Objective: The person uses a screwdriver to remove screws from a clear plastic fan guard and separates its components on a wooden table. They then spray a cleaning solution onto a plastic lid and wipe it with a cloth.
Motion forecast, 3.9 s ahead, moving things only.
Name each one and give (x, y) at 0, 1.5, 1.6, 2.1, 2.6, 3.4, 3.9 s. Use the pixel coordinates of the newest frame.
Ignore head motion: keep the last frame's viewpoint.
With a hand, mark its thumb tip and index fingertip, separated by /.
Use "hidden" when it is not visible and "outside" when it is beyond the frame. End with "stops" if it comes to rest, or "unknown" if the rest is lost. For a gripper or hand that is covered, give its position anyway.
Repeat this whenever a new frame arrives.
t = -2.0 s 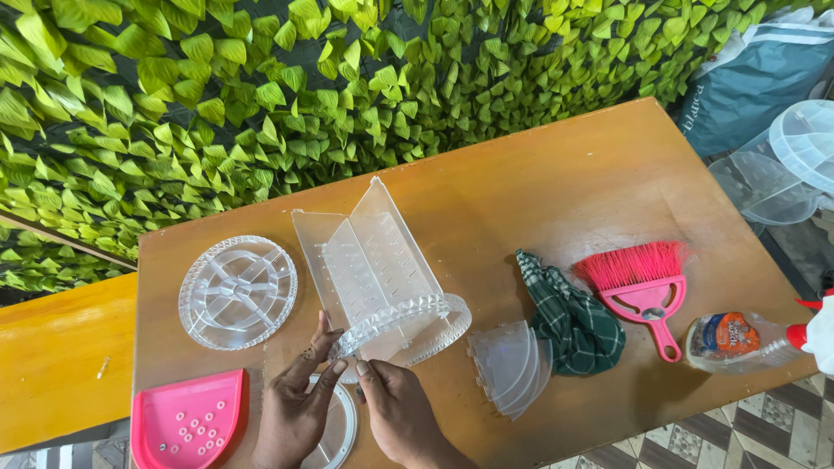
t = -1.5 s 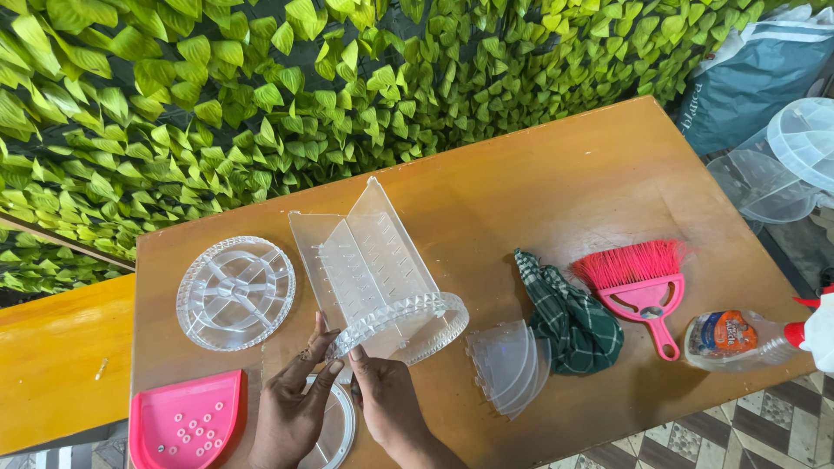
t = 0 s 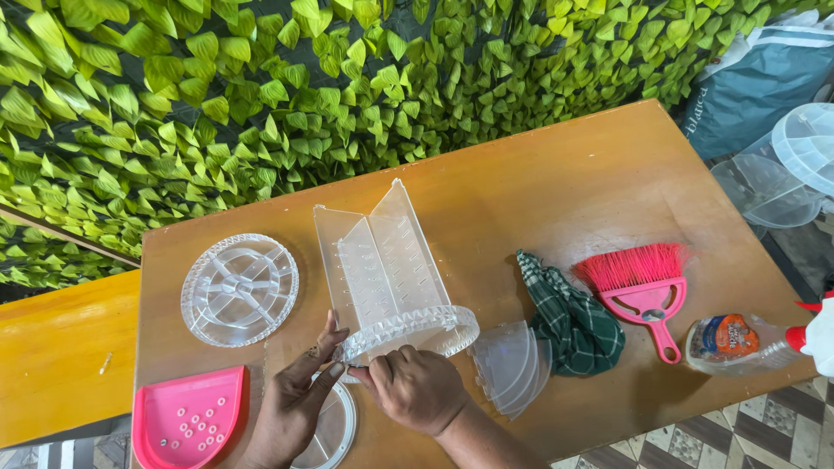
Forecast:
yellow and black screwdriver: hidden hidden (369, 391) (358, 426) (373, 370) (366, 376) (359, 400)
left hand: (337, 369)/(343, 335) (349, 371)/(351, 339) (350, 372)/(352, 339) (355, 372)/(355, 341) (351, 371)/(351, 338) (350, 369)/(351, 337) (333, 387)/(315, 339)
right hand: (356, 372)/(386, 375) (370, 362)/(383, 390) (375, 360)/(374, 400) (389, 358)/(369, 397) (367, 369)/(377, 353) (366, 379)/(368, 373) (356, 409)/(365, 396)

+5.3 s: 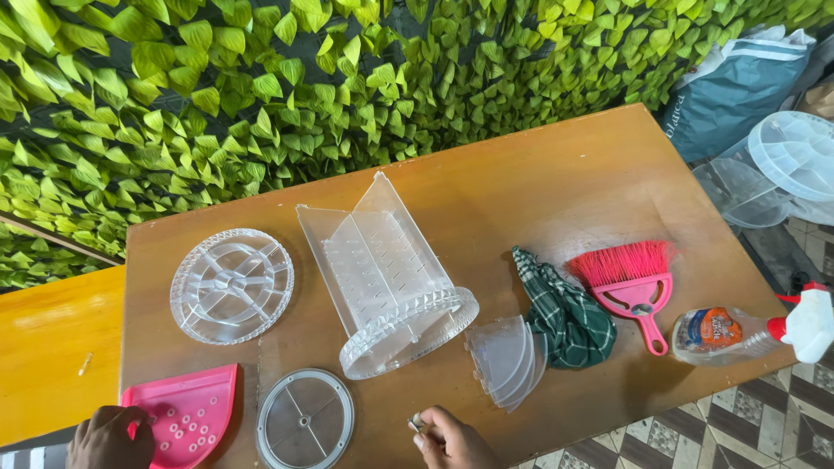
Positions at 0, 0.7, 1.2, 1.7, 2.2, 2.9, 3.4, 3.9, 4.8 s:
clear round tray with faceted rim: (409, 334) (409, 334) (412, 336) (410, 337) (409, 331) (425, 335) (437, 337) (434, 337) (420, 346)
clear slotted divider panel: (371, 270) (371, 270) (373, 268) (371, 270) (368, 265) (386, 255) (394, 253) (395, 252) (404, 252)
clear slotted divider panel: (387, 258) (387, 258) (389, 258) (386, 259) (383, 253) (407, 259) (411, 259) (415, 259) (403, 265)
yellow and black screwdriver: (421, 429) (425, 399) (389, 388) (389, 387) (388, 386) (390, 397) (388, 393) (403, 391) (496, 329)
left hand: (151, 426)/(147, 414) (149, 415)/(146, 409) (369, 397)/(356, 365) (370, 380)/(368, 365) (372, 375)/(362, 360) (367, 377)/(359, 342) (377, 385)/(370, 352) (373, 381)/(365, 355) (357, 374)/(352, 335)
right hand: (416, 439)/(418, 427) (420, 405)/(420, 397) (393, 398)/(395, 385) (392, 398)/(395, 387) (392, 399)/(395, 388) (393, 407)/(390, 405) (393, 404)/(395, 405) (411, 402)/(411, 407) (472, 304)/(474, 310)

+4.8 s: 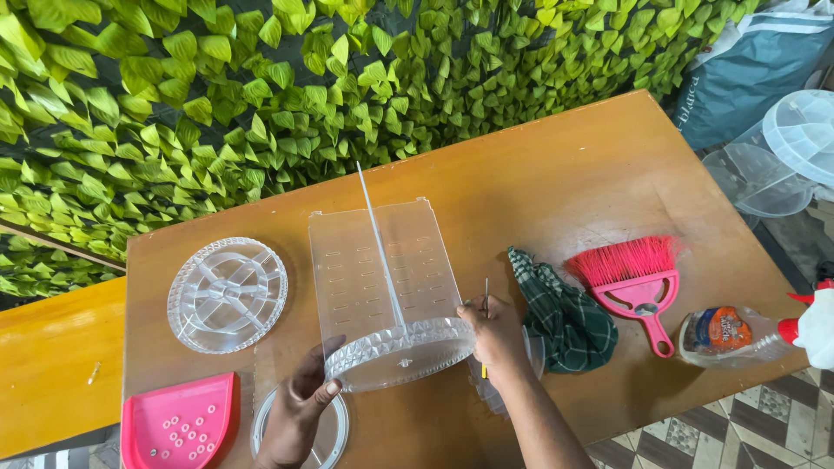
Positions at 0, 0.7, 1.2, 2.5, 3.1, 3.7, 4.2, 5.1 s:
clear round tray with faceted rim: (400, 354) (393, 361) (420, 350) (424, 346) (424, 343) (427, 342) (420, 348) (451, 302)
clear slotted divider panel: (383, 258) (371, 263) (380, 261) (386, 255) (381, 262) (386, 256) (376, 263) (400, 242)
clear slotted divider panel: (383, 271) (375, 274) (384, 274) (385, 272) (381, 274) (384, 270) (377, 276) (417, 225)
yellow and black screwdriver: (485, 332) (505, 313) (389, 435) (381, 406) (376, 421) (370, 435) hidden hidden
left hand: (338, 383)/(337, 343) (316, 391)/(323, 356) (357, 383)/(358, 360) (356, 379)/(359, 359) (349, 363)/(372, 365) (349, 365)/(370, 354) (339, 384)/(357, 369) (203, 433)/(205, 438)
right hand: (460, 307)/(463, 313) (500, 319)/(485, 312) (400, 444)/(401, 441) (387, 415)/(385, 417) (385, 386)/(384, 423) (377, 401)/(370, 423) (373, 426)/(395, 454) (359, 456)/(393, 466)

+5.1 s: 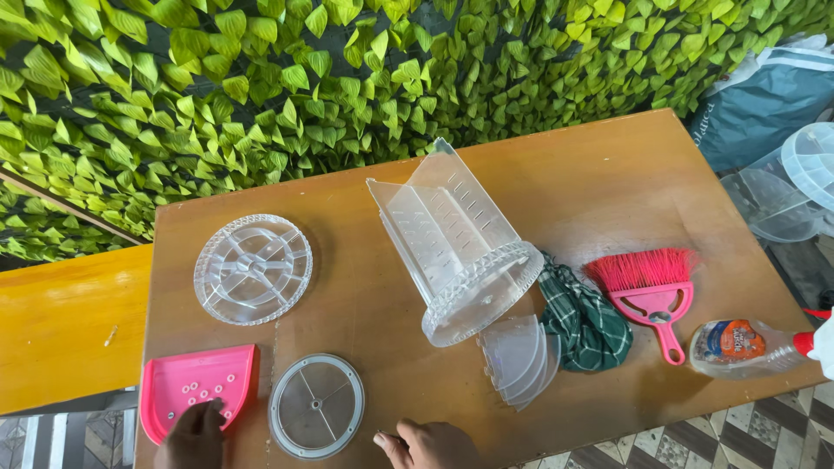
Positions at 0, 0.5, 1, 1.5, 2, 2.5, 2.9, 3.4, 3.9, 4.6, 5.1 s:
clear round tray with faceted rim: (482, 294) (482, 294) (482, 294) (482, 294) (493, 304) (447, 310) (415, 317) (405, 301) stops
clear slotted divider panel: (434, 234) (434, 234) (434, 234) (434, 234) (441, 244) (408, 235) (392, 255) (386, 276) (392, 275) (388, 268) (385, 283)
clear slotted divider panel: (455, 218) (455, 218) (455, 218) (455, 218) (462, 227) (429, 220) (388, 263) (383, 288) (388, 289) (383, 280) (384, 291)
yellow and black screwdriver: hidden (425, 418) (620, 402) (624, 387) (617, 398) stops
left hand: (221, 406)/(221, 411) (198, 412)/(191, 411) (244, 424)/(235, 417) (329, 447)/(321, 431) (402, 303)/(401, 309) (410, 311)/(420, 294) (392, 338)/(396, 315) (385, 344)/(373, 320) (388, 332)/(385, 320) (388, 328)/(390, 315) (389, 336)/(388, 323)
right hand: (382, 438)/(414, 451) (430, 424)/(437, 432) (617, 388)/(620, 383) (618, 374)/(628, 368) (538, 234)/(532, 240) (488, 279)/(479, 288) (456, 310)/(446, 304) (444, 318)/(445, 307) (439, 303)/(440, 298) (441, 294)/(441, 293) (441, 307)/(440, 294)

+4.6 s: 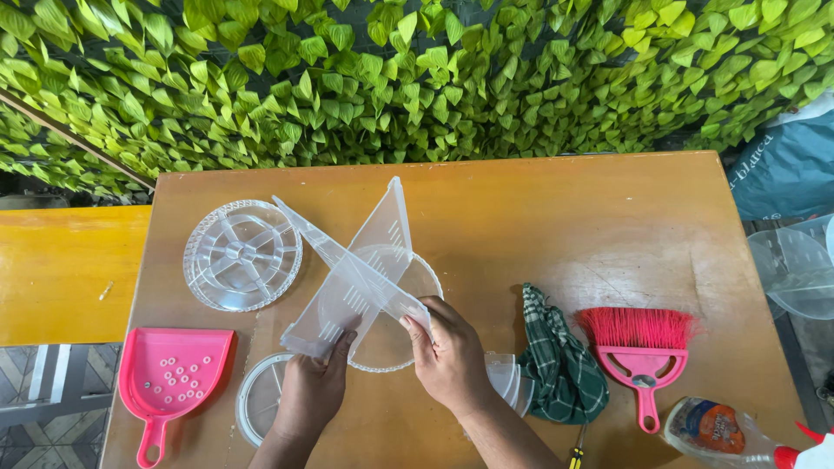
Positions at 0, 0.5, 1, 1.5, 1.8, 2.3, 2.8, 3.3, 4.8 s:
clear round tray with faceted rim: (382, 309) (382, 307) (382, 316) (387, 319) (391, 316) (388, 318) (386, 318) (385, 318) (392, 337)
clear slotted divider panel: (361, 272) (357, 286) (354, 308) (350, 294) (352, 287) (360, 289) (364, 294) (366, 290) (383, 343)
clear slotted divider panel: (357, 281) (358, 292) (356, 314) (357, 306) (363, 299) (364, 299) (365, 303) (367, 300) (383, 342)
left hand: (349, 337)/(355, 322) (351, 343)/(353, 328) (357, 369)/(355, 357) (366, 374)/(356, 355) (356, 369)/(356, 358) (354, 372)/(354, 358) (340, 367)/(342, 353) (348, 371)/(341, 354) (328, 322)/(345, 321)
right hand: (405, 318)/(407, 316) (404, 330)/(406, 316) (413, 355)/(409, 333) (411, 340)/(409, 328) (413, 341)/(411, 325) (411, 339)/(411, 326) (411, 341)/(411, 328) (417, 338)/(416, 328) (440, 365)/(435, 350)

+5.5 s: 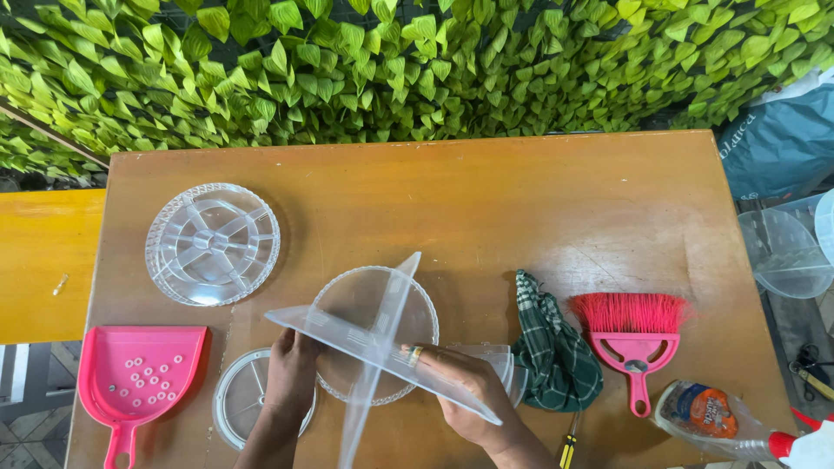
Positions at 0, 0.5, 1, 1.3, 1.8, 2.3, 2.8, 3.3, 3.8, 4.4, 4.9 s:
clear round tray with faceted rim: (374, 335) (374, 339) (374, 339) (374, 339) (374, 339) (374, 339) (374, 339) (374, 339) (363, 346) (357, 374) (339, 389)
clear slotted divider panel: (380, 357) (384, 339) (366, 346) (435, 233) (564, 171) (485, 228) (454, 252) stops
clear slotted divider panel: (378, 349) (378, 349) (364, 342) (368, 345) (347, 355) (259, 349) (319, 348) (391, 315) (452, 252) (453, 255) (440, 259)
left hand: (307, 319)/(324, 319) (309, 335)/(298, 317) (361, 400)/(354, 366) (349, 406)/(349, 365) (332, 411)/(327, 385) (250, 435)/(264, 414) (270, 408)/(293, 398) (341, 344)/(367, 347) (346, 444)/(343, 415) (320, 455)/(321, 433) outside/(305, 445)
right hand: (427, 373)/(417, 351) (425, 366)/(416, 345) (427, 379)/(414, 351) (481, 326)/(476, 315) (588, 226)/(592, 214) (523, 234)/(529, 216) (490, 254)/(514, 231) (480, 307)/(467, 294) (514, 265)/(518, 240) (503, 272)/(515, 258) (472, 315)/(509, 275)

